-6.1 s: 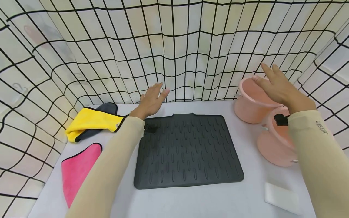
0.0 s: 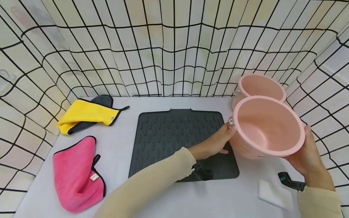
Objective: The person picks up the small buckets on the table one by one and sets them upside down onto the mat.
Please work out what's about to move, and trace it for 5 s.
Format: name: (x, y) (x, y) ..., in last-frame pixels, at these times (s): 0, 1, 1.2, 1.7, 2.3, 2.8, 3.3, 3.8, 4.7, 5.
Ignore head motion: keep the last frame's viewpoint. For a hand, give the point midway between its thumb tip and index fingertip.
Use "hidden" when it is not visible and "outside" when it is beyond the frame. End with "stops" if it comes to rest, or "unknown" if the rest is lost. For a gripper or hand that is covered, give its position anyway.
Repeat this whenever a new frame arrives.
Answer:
pink plastic bucket: (267, 127) (228, 116) (221, 115) (204, 111) (185, 107) (174, 105) (169, 105) (161, 110) (156, 116) (155, 113)
left hand: (227, 122) (191, 114) (185, 113) (169, 110) (154, 108) (143, 109) (137, 110) (128, 108) (123, 109) (123, 110)
right hand: (281, 121) (244, 109) (237, 107) (220, 102) (201, 97) (190, 96) (186, 96) (179, 99) (169, 102) (169, 99)

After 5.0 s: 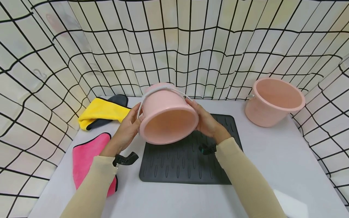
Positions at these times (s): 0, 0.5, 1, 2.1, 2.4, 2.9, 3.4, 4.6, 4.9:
pink plastic bucket: (167, 114) (165, 112) (163, 115) (164, 118) (164, 119) stops
left hand: (137, 109) (138, 109) (137, 109) (142, 114) (142, 116) (142, 118) (142, 119) (143, 122) (143, 122)
right hand: (182, 100) (175, 105) (172, 106) (171, 116) (170, 118) (170, 119) (170, 120) stops

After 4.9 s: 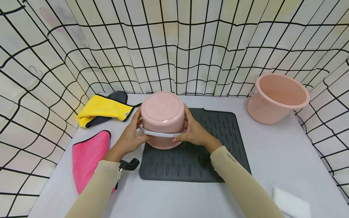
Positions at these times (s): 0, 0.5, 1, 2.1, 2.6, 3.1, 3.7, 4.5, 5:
left hand: (142, 120) (142, 122) (141, 124) (141, 121) (139, 112) (164, 105) (210, 92) (235, 94) (242, 94)
right hand: (171, 120) (172, 121) (171, 122) (174, 118) (199, 107) (250, 93) (304, 83) (307, 82) (293, 85)

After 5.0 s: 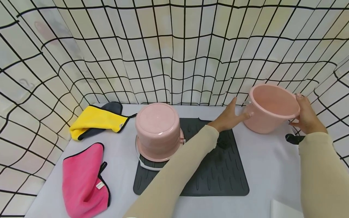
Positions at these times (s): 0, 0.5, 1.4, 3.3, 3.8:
pink plastic bucket: (270, 108) (271, 108) (272, 108) (257, 106) (245, 105)
left hand: (236, 103) (245, 107) (248, 109) (232, 112) (218, 113)

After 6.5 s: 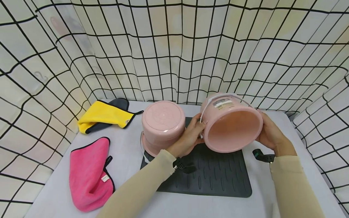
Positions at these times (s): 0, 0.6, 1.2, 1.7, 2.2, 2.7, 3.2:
pink plastic bucket: (231, 123) (229, 120) (227, 119) (225, 126) (224, 128) stops
left hand: (197, 117) (200, 118) (200, 117) (201, 122) (201, 126) (199, 129) (199, 131)
right hand: (242, 113) (238, 115) (235, 117) (232, 123) (229, 127) (228, 131) (229, 132)

